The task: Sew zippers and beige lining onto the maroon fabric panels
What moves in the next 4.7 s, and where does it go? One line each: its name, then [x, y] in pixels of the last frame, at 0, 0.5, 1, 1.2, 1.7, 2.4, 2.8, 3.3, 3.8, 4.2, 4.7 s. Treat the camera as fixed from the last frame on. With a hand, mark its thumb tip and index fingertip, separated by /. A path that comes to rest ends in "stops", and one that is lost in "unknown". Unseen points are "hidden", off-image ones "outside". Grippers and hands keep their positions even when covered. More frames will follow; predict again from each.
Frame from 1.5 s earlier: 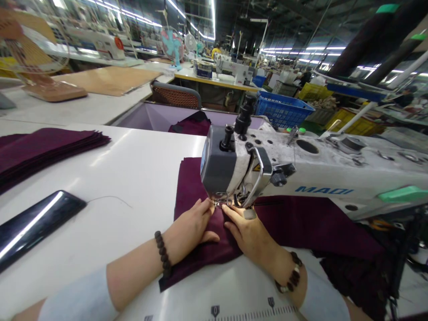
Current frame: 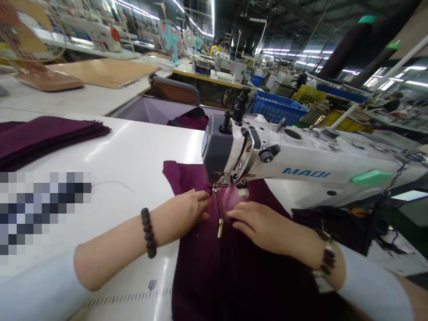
maroon fabric panel with zipper: [227, 250] [224, 252] [222, 249] [221, 248] [221, 250] [236, 259] [254, 254] [257, 252] [257, 245] [257, 249] [251, 251]
left hand: [210, 217]/[214, 204] [214, 235]/[216, 206] [217, 222]/[217, 203] [216, 219]/[217, 204] [212, 224]/[216, 214] [219, 308]/[222, 311] [215, 296]/[219, 286] [231, 314]/outside [233, 312]/outside [231, 311]/outside [229, 313]/outside
right hand: [235, 223]/[224, 218] [225, 218]/[217, 201] [225, 218]/[215, 200] [225, 218]/[215, 200] [223, 228]/[210, 216] outside/[226, 288] [259, 308]/[248, 281] outside/[260, 283] outside/[261, 283] outside/[260, 283] outside/[238, 287]

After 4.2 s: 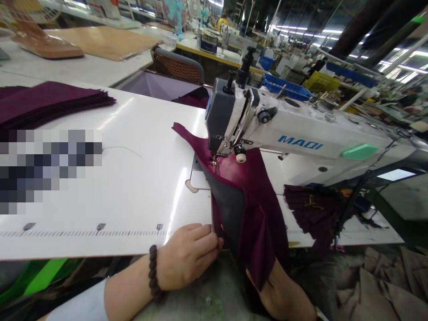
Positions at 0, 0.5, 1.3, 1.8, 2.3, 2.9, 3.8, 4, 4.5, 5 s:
maroon fabric panel with zipper: [247, 205] [242, 205] [228, 214] [227, 213] [227, 210] [222, 211] [219, 207] [217, 203] [218, 199] [216, 196]
left hand: [222, 241]/[215, 257] [220, 243]/[214, 256] [206, 243]/[214, 211] [194, 254]/[215, 216] [199, 255]/[211, 217] [205, 246]/[216, 215] [208, 230]/[217, 204] [207, 220]/[214, 196] [209, 206]/[215, 184] [205, 226]/[216, 199]
right hand: [247, 269]/[247, 229] [244, 261]/[228, 226] [227, 261]/[209, 248] [225, 256]/[213, 246] [222, 257]/[212, 241] [225, 196]/[215, 183] [220, 189]/[216, 174] [219, 181]/[215, 168] [218, 170]/[216, 161] [225, 200]/[217, 183]

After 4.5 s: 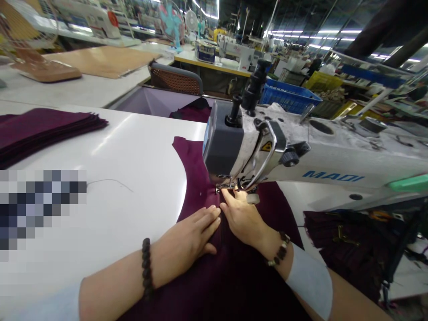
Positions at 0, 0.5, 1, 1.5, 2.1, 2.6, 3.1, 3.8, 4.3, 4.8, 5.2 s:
maroon fabric panel with zipper: [226, 241] [224, 236] [224, 223] [224, 213] [223, 214] [222, 207] [222, 201] [221, 200] [220, 198] [232, 208] [237, 218]
left hand: [215, 251]/[220, 219] [211, 280]/[223, 242] [217, 259]/[222, 229] [217, 242]/[222, 217] [214, 239]/[223, 218] [213, 228]/[222, 210] [214, 214]/[222, 199] stops
right hand: [223, 202]/[220, 188] [235, 242]/[224, 219] [234, 226]/[222, 211] [233, 213]/[223, 199] [230, 214]/[223, 195] [230, 209]/[221, 197] [228, 200]/[221, 197] [227, 196]/[219, 197] [228, 197]/[221, 192] [213, 251]/[214, 223] [244, 190]/[248, 194]

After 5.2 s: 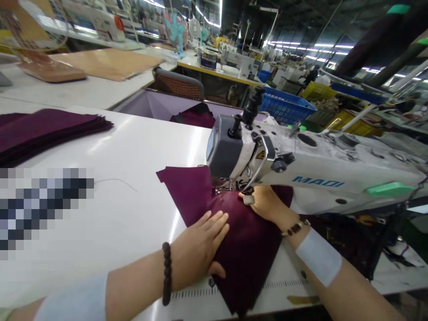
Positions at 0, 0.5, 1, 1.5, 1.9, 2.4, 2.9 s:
maroon fabric panel with zipper: [234, 218] [227, 232] [229, 234] [230, 232] [229, 232] [231, 230] [226, 233]
left hand: [225, 271]/[228, 224] [209, 213]/[207, 199] [223, 228]/[213, 197] [221, 225]/[213, 198] [221, 225]/[214, 198] [222, 218]/[214, 194] [223, 217]/[213, 195]
right hand: [241, 192]/[245, 196] [227, 218]/[229, 198] [228, 210]/[222, 195] [224, 212]/[221, 195] [224, 212]/[221, 194] [223, 207]/[220, 190] [222, 207]/[218, 194]

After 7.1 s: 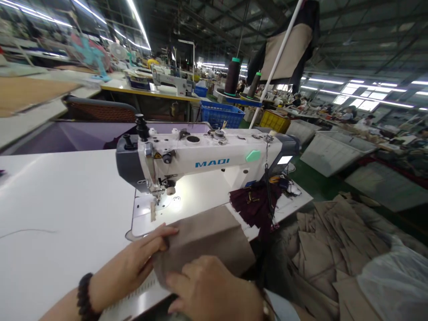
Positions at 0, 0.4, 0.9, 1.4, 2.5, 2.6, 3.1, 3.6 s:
beige lining piece: [204, 243] [176, 259] [172, 248] [170, 248] [187, 240] [195, 244] [190, 236] [187, 234]
left hand: [155, 255]/[165, 260] [129, 245]/[146, 241] [144, 305]/[154, 265] [140, 288]/[143, 295] [132, 270]/[151, 247] [143, 246]/[158, 228] [160, 233]/[161, 216] [156, 223]/[156, 214]
right hand: [166, 304]/[173, 288] [192, 306]/[179, 258] [189, 258]/[191, 266] [184, 257]/[192, 263] [184, 258]/[166, 253] [173, 258]/[165, 245] [167, 242]/[159, 225] [166, 224]/[158, 209]

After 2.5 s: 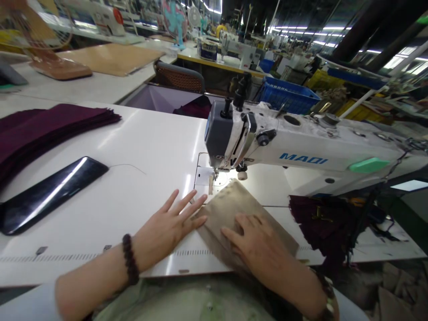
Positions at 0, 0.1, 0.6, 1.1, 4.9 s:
beige lining piece: [242, 227] [250, 237] [244, 224] [241, 221] [240, 223]
left hand: [192, 230]/[209, 218] [202, 212]/[216, 203] [215, 207]/[218, 191] [213, 196]/[214, 188] [216, 267]/[224, 252]
right hand: [236, 243]/[220, 229] [227, 239]/[221, 221] [221, 218]/[215, 199] [222, 201]/[216, 184] [286, 221]/[279, 216]

